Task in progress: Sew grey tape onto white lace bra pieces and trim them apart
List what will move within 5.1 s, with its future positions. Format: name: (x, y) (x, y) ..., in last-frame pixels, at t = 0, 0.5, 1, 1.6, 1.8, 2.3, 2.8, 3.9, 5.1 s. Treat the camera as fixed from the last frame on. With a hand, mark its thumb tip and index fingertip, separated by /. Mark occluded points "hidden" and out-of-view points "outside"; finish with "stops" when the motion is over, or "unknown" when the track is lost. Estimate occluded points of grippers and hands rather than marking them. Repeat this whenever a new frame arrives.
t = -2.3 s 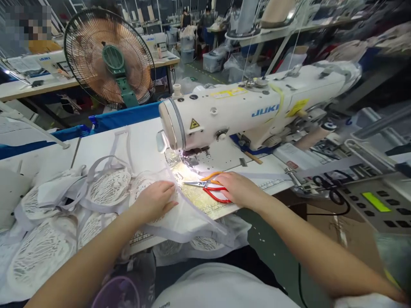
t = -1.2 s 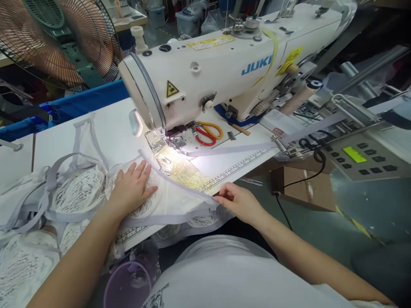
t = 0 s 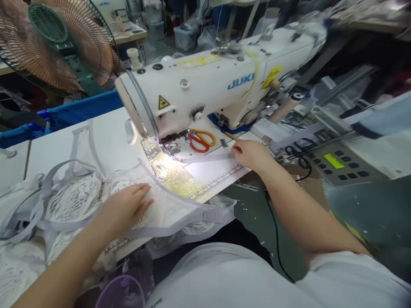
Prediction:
white lace bra piece: (132, 204) (129, 206) (138, 213) (136, 221) (137, 221) (137, 220) hidden (137, 219) (138, 218)
small dark metal blade: (223, 143) (220, 139) (160, 194) (136, 181) (137, 183) (139, 185) (141, 185) (138, 187) (149, 191)
short grey tape strip: (173, 195) (167, 198) (153, 183) (144, 185) (138, 186) (140, 187) hidden (139, 186) (149, 189)
left hand: (150, 197)/(150, 187) (143, 197)/(148, 174) (144, 195)/(150, 176) (142, 214)/(145, 188) stops
right hand: (235, 149)/(233, 151) (223, 141)/(223, 142) (161, 200)/(159, 201) (146, 182)/(146, 186) (146, 183)/(147, 188) (151, 186)/(151, 191) (152, 186)/(152, 188) (150, 188)/(147, 188) (159, 190)/(160, 194)

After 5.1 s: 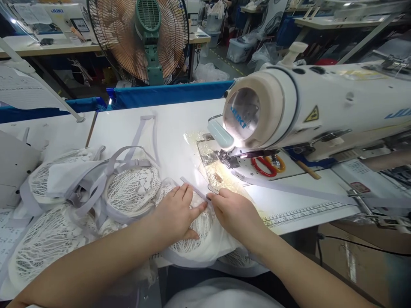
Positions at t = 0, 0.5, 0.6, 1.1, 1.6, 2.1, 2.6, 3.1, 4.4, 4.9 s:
white lace bra piece: (184, 222) (183, 222) (184, 223) (169, 205) (168, 204) (166, 203) (166, 202) (166, 203) (166, 200) (166, 199)
small dark metal blade: (208, 198) (208, 199) (213, 203) (220, 215) (194, 185) (194, 185) (202, 186) (207, 191) (210, 194) (213, 195)
short grey tape strip: (200, 194) (201, 194) (204, 195) (210, 195) (188, 182) (187, 180) (194, 186) (197, 188) (200, 189) (203, 189)
left hand: (198, 240)/(206, 202) (196, 238)/(206, 202) (196, 239)/(206, 202) (198, 219)/(191, 191) (201, 233)/(203, 198) (200, 234)/(205, 199) (200, 235)/(206, 199) (199, 235)/(206, 199) (199, 233)/(206, 198) (198, 231)/(205, 198)
right hand: (216, 200)/(212, 205) (217, 204)/(212, 206) (223, 209)/(219, 212) (227, 218)/(218, 217) (202, 188)/(200, 192) (205, 192)/(204, 197) (214, 192)/(210, 197) (219, 197)/(217, 202) (218, 197)/(215, 202) (225, 201)/(220, 205)

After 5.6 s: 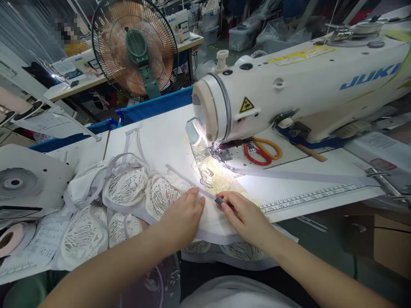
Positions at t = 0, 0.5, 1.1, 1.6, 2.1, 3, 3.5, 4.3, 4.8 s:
white lace bra piece: (164, 198) (165, 199) (167, 198) (166, 198) (167, 197) (169, 199) (169, 199) (170, 198) (172, 197)
small dark metal blade: (219, 201) (207, 192) (212, 194) (206, 191) (217, 195) (234, 203) (229, 202) (234, 203) (236, 204)
short grey tape strip: (207, 194) (200, 188) (205, 191) (202, 188) (209, 192) (219, 200) stops
left hand: (197, 213)/(204, 197) (216, 222)/(212, 202) (216, 221)/(214, 201) (216, 221)/(214, 202) (215, 219)/(217, 200) (238, 234)/(236, 210) (235, 235)/(235, 212) (235, 234)/(235, 212) (246, 244)/(248, 216)
right hand: (225, 203)/(223, 209) (214, 197)/(211, 198) (219, 200)/(216, 203) (214, 196)/(211, 198) (226, 199)/(220, 200) (242, 206)/(241, 213) (239, 209)/(234, 210) (245, 210)/(242, 215) (245, 210)/(239, 210)

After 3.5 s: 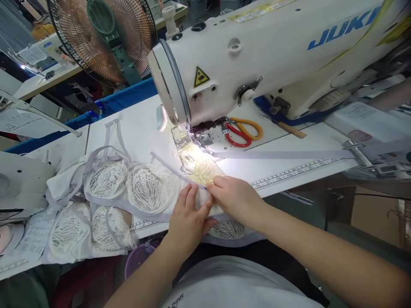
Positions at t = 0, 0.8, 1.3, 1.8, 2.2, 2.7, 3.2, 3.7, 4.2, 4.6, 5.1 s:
white lace bra piece: (148, 190) (149, 189) (150, 188) (149, 189) (152, 188) (153, 186) (155, 186) (157, 187) (152, 189) (146, 192) (154, 188)
small dark metal blade: (207, 187) (211, 187) (213, 188) (233, 192) (228, 191) (245, 195) (241, 195) (248, 195) (250, 189) (226, 187) (232, 192)
left hand: (213, 217)/(212, 196) (213, 216)/(213, 196) (223, 225)/(224, 199) (221, 223)/(228, 197) (240, 231)/(230, 200) (237, 227)/(240, 200) (237, 225)/(240, 199) (234, 224)/(241, 199) (236, 229)/(241, 201) (213, 218)/(210, 198) (217, 239)/(214, 207)
right hand: (215, 193)/(211, 195) (221, 194)/(219, 198) (221, 193)/(217, 194) (244, 197)/(239, 201) (239, 195)/(232, 196) (256, 200)/(254, 205) (252, 200)/(249, 202) (261, 201)/(255, 203) (269, 199)/(251, 193) (236, 198)/(234, 204) (243, 167)/(248, 174)

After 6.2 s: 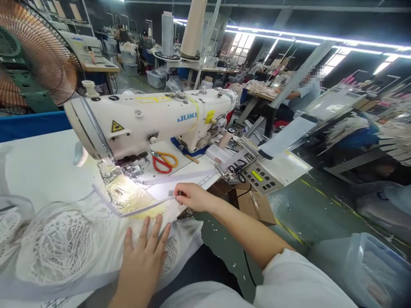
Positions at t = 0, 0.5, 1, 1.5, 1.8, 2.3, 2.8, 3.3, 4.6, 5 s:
white lace bra piece: (61, 244) (67, 245) (64, 245) (62, 246) (64, 246) (67, 244) (68, 242) (63, 250) (83, 241) (82, 244)
small dark metal blade: (172, 193) (173, 194) (170, 204) (169, 200) (173, 202) (174, 210) (180, 210) (156, 205) (141, 204) (140, 215)
short grey tape strip: (127, 214) (135, 222) (133, 222) (133, 221) (132, 221) (133, 221) (134, 220) (127, 219) (128, 208) (128, 210)
left hand: (159, 245)/(171, 226) (172, 242)/(168, 221) (174, 238)/(173, 220) (176, 239)/(173, 222) (177, 235)/(174, 216) (177, 230)/(176, 214) (176, 230)/(177, 215) (161, 247)/(160, 229) (128, 240)/(136, 221) (127, 242)/(137, 221)
right hand: (178, 198)/(175, 200) (174, 208)/(173, 204) (173, 213)/(177, 217) (173, 206)/(175, 210) (178, 209)/(174, 212) (179, 209)/(178, 213) (184, 210)/(185, 214) (165, 212)/(163, 216) (145, 210)/(146, 215) (146, 215)/(140, 214)

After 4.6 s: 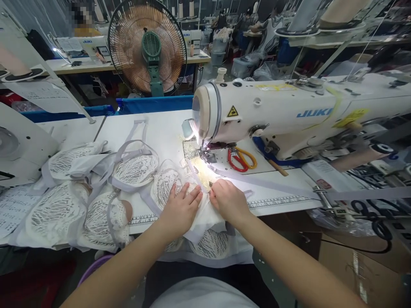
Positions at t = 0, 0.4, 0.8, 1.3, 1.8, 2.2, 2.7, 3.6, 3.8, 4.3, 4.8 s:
small dark metal blade: (211, 184) (210, 192) (206, 192) (207, 188) (209, 182) (210, 196) (207, 195) (209, 181) hidden hidden hidden
short grey tape strip: (199, 181) (199, 183) (199, 184) (199, 182) (198, 182) (199, 184) (199, 185) (198, 178) (212, 167) (314, 177) hidden
right hand: (213, 190)/(213, 195) (217, 195)/(209, 192) (211, 193)/(211, 201) (213, 196)/(212, 199) (212, 187)/(212, 192) (215, 197)/(212, 199) (213, 197)/(214, 204) (212, 188)/(214, 194) (220, 183)/(220, 187) (313, 180)/(311, 188) unknown

